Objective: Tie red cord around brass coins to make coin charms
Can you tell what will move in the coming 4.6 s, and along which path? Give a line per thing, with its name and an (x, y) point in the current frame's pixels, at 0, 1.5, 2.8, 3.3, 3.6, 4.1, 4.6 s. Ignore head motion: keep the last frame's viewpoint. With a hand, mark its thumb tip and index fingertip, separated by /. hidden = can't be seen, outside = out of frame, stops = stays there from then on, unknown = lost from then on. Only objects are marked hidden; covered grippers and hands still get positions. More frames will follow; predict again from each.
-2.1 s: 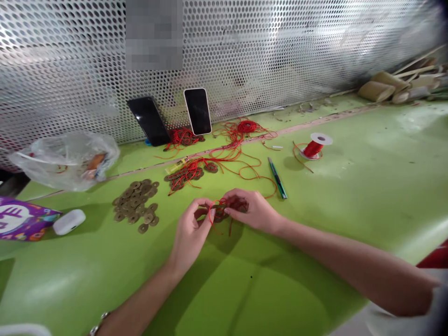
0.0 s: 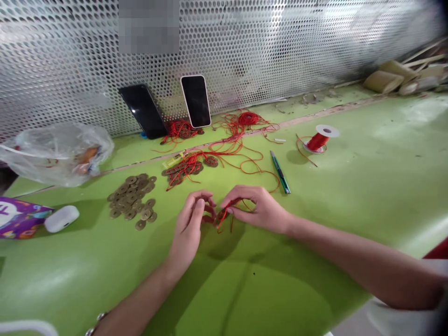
brass coin charm with red cord: (221, 217) (221, 217) (216, 214) (200, 207) (202, 209) (216, 211) (215, 207)
left hand: (206, 201)/(212, 199) (222, 205)/(227, 210) (220, 208)/(222, 210) (202, 197)/(198, 196) (203, 199)/(201, 197) (221, 209)/(222, 202) (220, 208)/(218, 195)
right hand: (228, 212)/(221, 211) (240, 224)/(242, 231) (230, 203)/(227, 205) (230, 224)/(235, 225) (227, 231)/(234, 230) (235, 233)/(236, 233) (241, 221)/(225, 220)

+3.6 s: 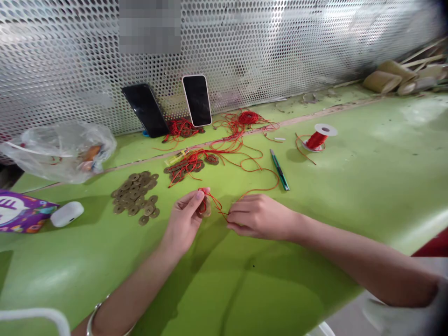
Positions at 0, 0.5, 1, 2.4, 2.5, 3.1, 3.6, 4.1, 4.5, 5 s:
brass coin charm with red cord: (204, 204) (217, 206) (216, 202) (225, 209) (224, 208) (229, 215) (222, 211) (220, 209) (213, 208) (214, 208)
left hand: (205, 194)/(202, 192) (222, 204)/(223, 198) (222, 204)/(219, 191) (225, 211)/(231, 203) (224, 210)/(229, 202) (236, 218)/(236, 214) (227, 209)/(227, 208) (222, 203)/(222, 201) (217, 198)/(216, 196) (216, 197)/(217, 196)
right hand: (228, 225)/(234, 224) (236, 226)/(237, 226) (242, 214)/(226, 214) (232, 206)/(226, 203) (232, 203)/(229, 202) (252, 180)/(249, 178) (228, 215)/(229, 204) (230, 210)/(229, 210) (233, 212)/(232, 213) (236, 214)/(236, 215)

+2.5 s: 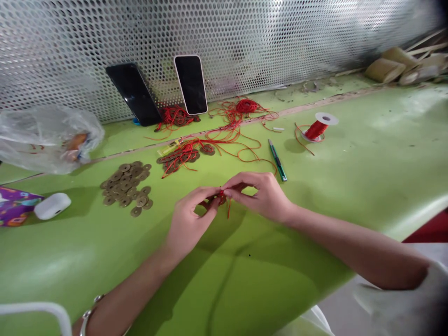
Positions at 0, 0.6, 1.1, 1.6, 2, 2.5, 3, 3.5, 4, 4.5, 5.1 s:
brass coin charm with red cord: (219, 199) (224, 206) (217, 202) (215, 201) (208, 200) (209, 199) (208, 198) (213, 199) (219, 202) stops
left hand: (219, 201)/(224, 193) (231, 209)/(231, 205) (222, 200)/(222, 199) (217, 195)/(217, 192) (211, 189)/(211, 187) (211, 188)/(212, 187) (214, 191)/(212, 186) (216, 195)/(216, 186) (223, 199)/(225, 193) (223, 200)/(218, 189) (220, 197)/(218, 197)
right hand: (227, 194)/(225, 193) (249, 169)/(245, 167) (223, 206)/(224, 195) (225, 202)/(224, 201) (229, 203)/(228, 204) (232, 205)/(231, 207) (233, 206)/(231, 207) (228, 198)/(221, 191) (223, 195)/(223, 198) (225, 195)/(228, 195) (221, 202)/(224, 199)

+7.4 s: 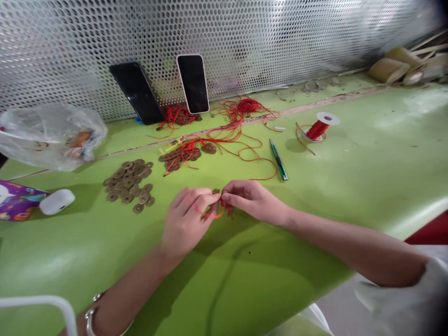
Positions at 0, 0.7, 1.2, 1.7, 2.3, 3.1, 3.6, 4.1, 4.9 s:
left hand: (213, 203)/(222, 202) (225, 203)/(227, 200) (224, 195)/(224, 197) (223, 197)/(223, 203) (216, 191)/(219, 190) (224, 198)/(223, 200) (222, 195)/(222, 196) (223, 197)/(223, 197) (217, 197)/(218, 197)
right hand: (221, 197)/(223, 205) (227, 198)/(228, 198) (236, 181)/(226, 177) (229, 200)/(216, 185) (223, 211)/(223, 214) (240, 191)/(229, 190) (237, 190)/(228, 160) (231, 199)/(219, 176) (229, 205)/(212, 180)

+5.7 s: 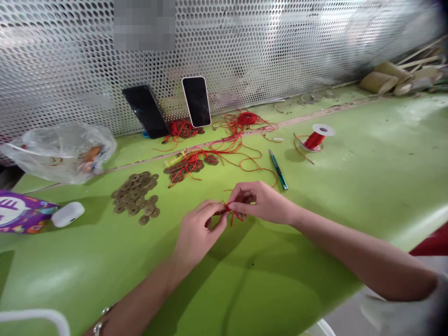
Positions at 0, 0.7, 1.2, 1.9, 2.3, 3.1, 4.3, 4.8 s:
brass coin charm with red cord: (223, 212) (224, 214) (224, 216) (219, 213) (211, 204) (207, 203) (219, 208) (219, 207)
left hand: (224, 214)/(229, 215) (226, 216)/(230, 217) (229, 216)/(232, 218) (226, 212)/(226, 216) (216, 201)/(216, 203) (209, 199)/(211, 200) (225, 210)/(224, 212) (226, 209)/(224, 207)
right hand: (229, 209)/(232, 209) (230, 213)/(233, 210) (247, 186)/(257, 189) (232, 205)/(239, 191) (231, 204)/(237, 215) (237, 200)/(247, 211) (228, 209)/(227, 208) (226, 207)/(229, 204)

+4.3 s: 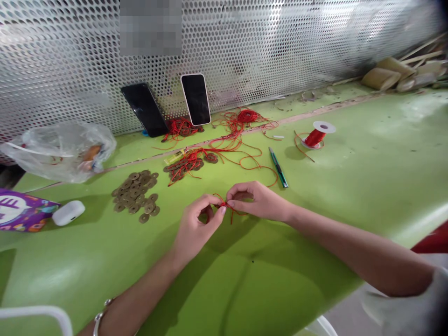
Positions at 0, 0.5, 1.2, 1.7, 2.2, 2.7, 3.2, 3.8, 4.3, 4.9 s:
brass coin charm with red cord: (218, 206) (218, 205) (222, 204) (219, 204) (222, 224) (239, 269) (235, 265) (231, 249) (237, 256) (242, 245)
left hand: (224, 208)/(223, 210) (226, 207)/(223, 205) (222, 204)/(222, 202) (224, 203)/(220, 198) (230, 222)/(223, 219) (249, 266)/(241, 260) (242, 261)/(233, 256) (239, 252)/(229, 236) (242, 262)/(226, 245) (247, 253)/(236, 233)
right hand: (227, 207)/(226, 207) (225, 205)/(229, 202) (226, 201)/(229, 197) (223, 203)/(224, 195) (219, 220)/(223, 212) (244, 274)/(237, 252) (241, 269)/(234, 248) (236, 258)/(234, 236) (236, 253)/(236, 236) (242, 242)/(242, 233)

